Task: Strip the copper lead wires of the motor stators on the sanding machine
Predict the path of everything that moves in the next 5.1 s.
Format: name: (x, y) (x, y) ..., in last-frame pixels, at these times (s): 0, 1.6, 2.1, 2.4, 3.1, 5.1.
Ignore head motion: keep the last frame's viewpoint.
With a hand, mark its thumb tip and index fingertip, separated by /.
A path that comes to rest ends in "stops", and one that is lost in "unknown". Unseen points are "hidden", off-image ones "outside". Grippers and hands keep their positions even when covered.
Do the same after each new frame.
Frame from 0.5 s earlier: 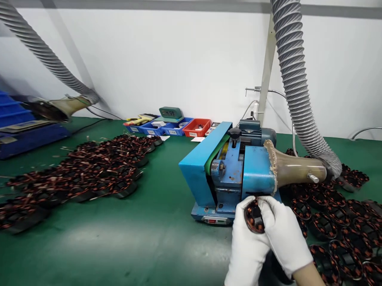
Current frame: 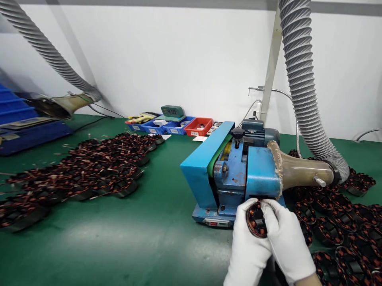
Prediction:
black stator with copper windings: (258, 220) outside outside outside (262, 218) hidden
right hand: (266, 202)/(255, 205) (278, 279)/(261, 251) outside (311, 248)/(296, 249) (262, 203)/(255, 202) (357, 250)/(343, 235)

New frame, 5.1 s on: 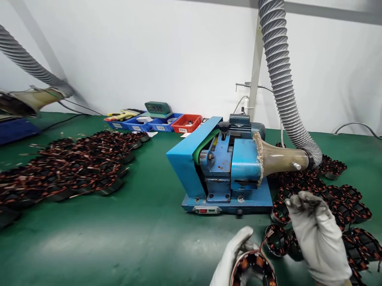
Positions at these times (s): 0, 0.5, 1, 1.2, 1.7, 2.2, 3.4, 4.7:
black stator with copper windings: hidden (258, 268) (264, 273) (273, 270) (252, 216) (246, 205) (248, 242) (255, 271)
right hand: (312, 211)/(305, 203) outside/(272, 255) (299, 235)/(288, 217) (281, 218)/(279, 212) (250, 206)/(247, 199) (246, 195)/(243, 191) (249, 232)/(249, 221) (255, 218)/(255, 216)

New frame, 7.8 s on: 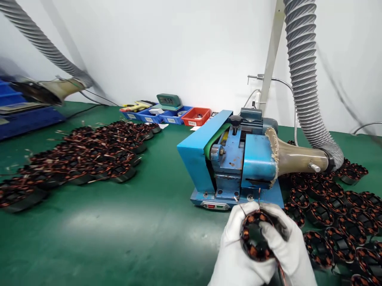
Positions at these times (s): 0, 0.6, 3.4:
black stator with copper windings: (259, 236) (253, 209) (71, 194)
left hand: (268, 243)/(256, 211) (263, 212)/(253, 197) (219, 265)/(208, 232)
right hand: (262, 221)/(256, 211) (256, 197)/(250, 192) unknown

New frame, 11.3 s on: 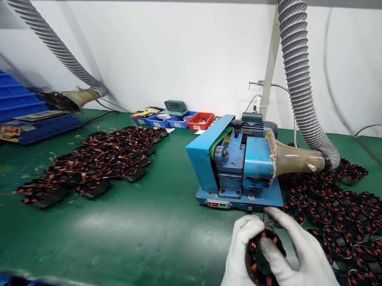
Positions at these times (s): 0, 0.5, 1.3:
black stator with copper windings: (264, 257) (255, 198) (256, 198)
left hand: (285, 264)/(259, 225) (267, 198)/(252, 186) (275, 201)/(254, 184)
right hand: (264, 237)/(265, 211) (260, 188)/(253, 188) (259, 186)/(251, 188)

